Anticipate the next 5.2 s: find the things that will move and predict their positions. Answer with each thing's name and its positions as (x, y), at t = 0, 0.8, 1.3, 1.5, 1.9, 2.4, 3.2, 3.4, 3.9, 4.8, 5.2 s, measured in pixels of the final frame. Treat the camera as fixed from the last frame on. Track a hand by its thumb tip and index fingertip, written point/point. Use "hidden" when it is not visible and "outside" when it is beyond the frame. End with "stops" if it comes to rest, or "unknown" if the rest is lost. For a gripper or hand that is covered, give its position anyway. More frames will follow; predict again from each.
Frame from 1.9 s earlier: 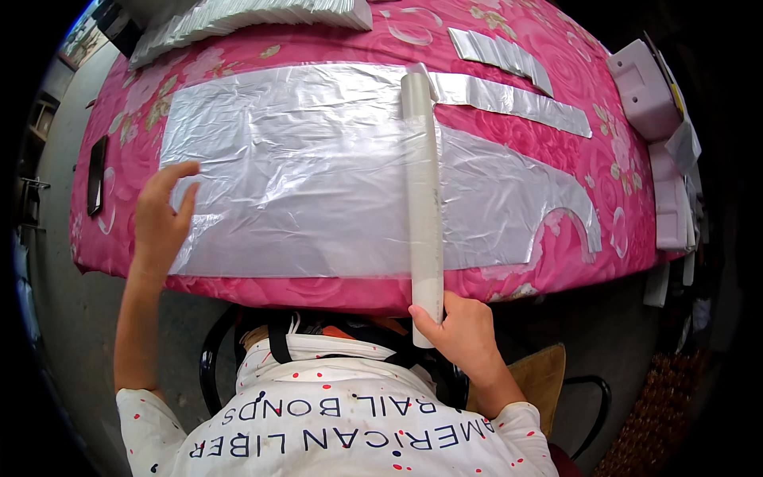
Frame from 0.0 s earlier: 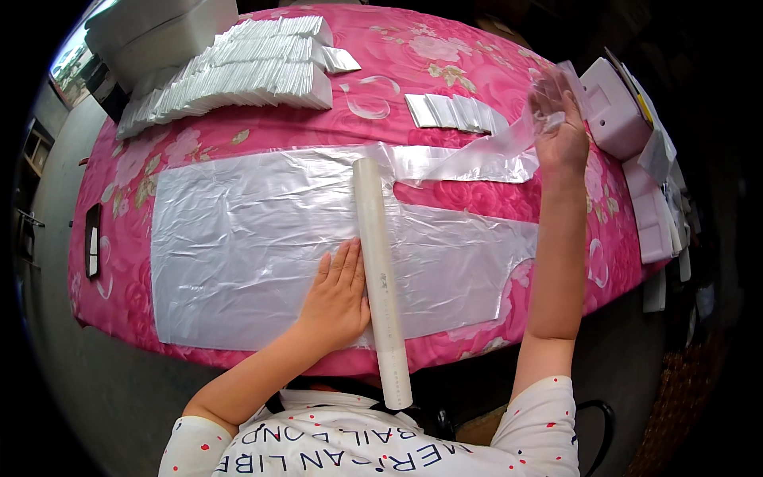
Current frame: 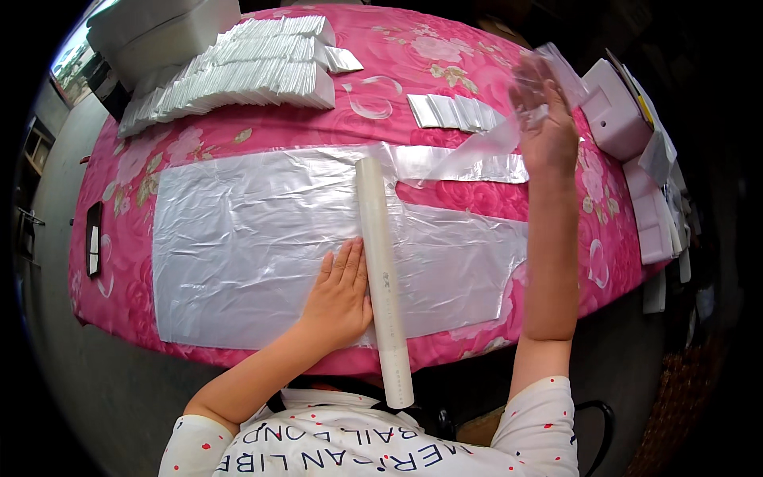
white plastic pipe: (381, 277) (381, 277) (380, 274) (359, 276) (249, 289) (189, 281) (159, 293) (160, 283) (168, 295) (221, 287) (269, 338)
translucent plastic apron: (305, 244) (297, 240) (289, 246) (281, 254) (243, 250) (199, 249) (173, 245) (173, 243) (176, 259) (234, 248) (279, 314)
left hand: (366, 295)/(363, 250) (372, 292)/(364, 246) (331, 172)/(348, 175) (282, 186)/(292, 171) (155, 302)/(158, 281) (202, 365)/(172, 338) (193, 398)/(215, 362) (210, 385)/(204, 358) (213, 391)/(217, 367) (211, 352)/(244, 351) (250, 404)/(257, 400)
right hand: (546, 83)/(531, 62) (211, 340)/(186, 299) (401, 310)/(388, 273) (359, 314)/(343, 276) (203, 333)/(199, 322) (168, 289)/(159, 267) (163, 318)/(160, 297) (172, 322)/(179, 302) (190, 342)/(185, 321) (234, 372)/(238, 349) (315, 216)/(317, 211)

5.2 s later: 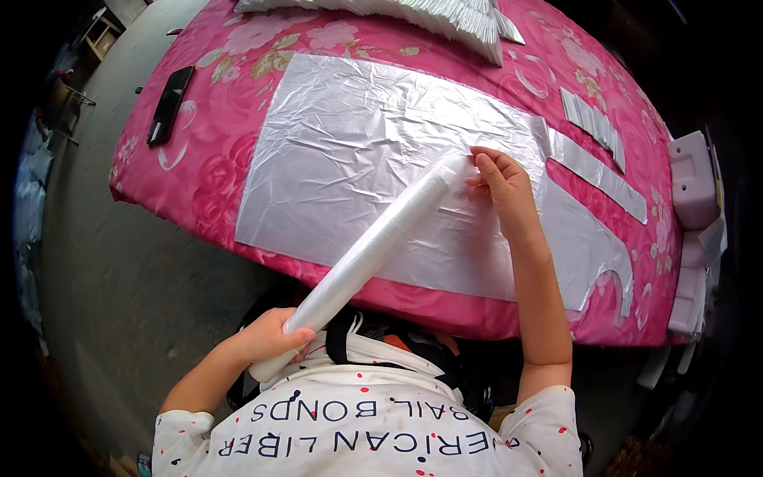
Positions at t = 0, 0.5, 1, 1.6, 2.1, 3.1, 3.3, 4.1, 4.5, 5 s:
white plastic pipe: (364, 265) (364, 262) (316, 319) (443, 224) (443, 224) (448, 238) (460, 146) (467, 134) stops
translucent plastic apron: (381, 242) (385, 240) (504, 201) (451, 204) (448, 206) (443, 211) (440, 216) (447, 241) (452, 233) (458, 197)
left hand: (315, 334)/(318, 331) (315, 335)/(324, 330) (249, 357)/(264, 342) (398, 274)/(422, 252) unknown
right hand: (476, 155)/(468, 152) (450, 169)/(452, 178) (566, 151)/(563, 155) (503, 130)/(501, 135) (515, 135)/(525, 117) (479, 251)/(470, 220) (487, 169)/(480, 136) (457, 277)/(449, 256) (467, 260)/(462, 245) (465, 225)/(470, 237)

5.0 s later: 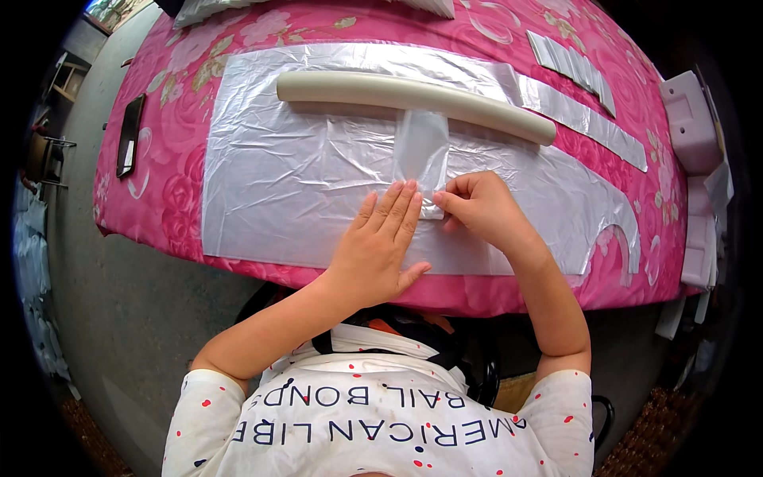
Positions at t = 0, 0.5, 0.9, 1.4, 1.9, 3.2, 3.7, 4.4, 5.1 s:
translucent plastic apron: (420, 167) (419, 161) (419, 166) (421, 218) (422, 194) (430, 184) (423, 186) (345, 310) (598, 95)
left hand: (423, 264)/(416, 195) (409, 241)/(414, 195) (394, 225)/(401, 214) (381, 271)/(409, 242) (388, 241)/(403, 207) unknown
right hand: (433, 197)/(442, 209) (434, 218)/(426, 170) (451, 193)/(429, 166) (439, 253)/(426, 239) (442, 225)/(437, 215) (435, 190)/(443, 207) (453, 199)/(465, 176) (360, 302)/(361, 289) (603, 95)/(614, 96)

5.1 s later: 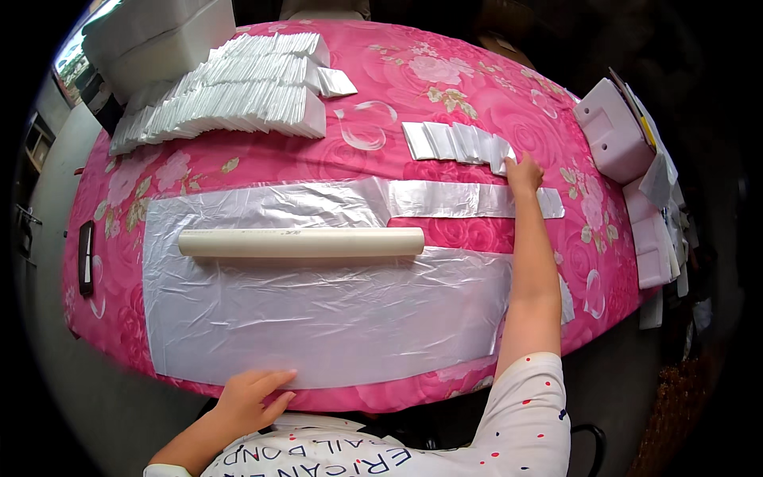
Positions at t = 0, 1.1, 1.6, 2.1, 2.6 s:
white plastic pipe: (300, 242) (360, 319) (372, 321) (371, 338) (371, 338)
translucent plastic apron: (502, 155) (512, 168) stops
translucent plastic apron: (334, 286) (334, 286) (341, 296) (322, 289) (316, 290)
left hand: (290, 398)/(292, 375) (380, 378)/(377, 315) (395, 375)/(391, 318) (400, 361)/(402, 343) (403, 352)/(403, 341)
right hand: (507, 154)/(519, 150) (497, 295)/(506, 268) (530, 290)/(539, 292) (400, 384)/(413, 375) (517, 325)/(519, 290)

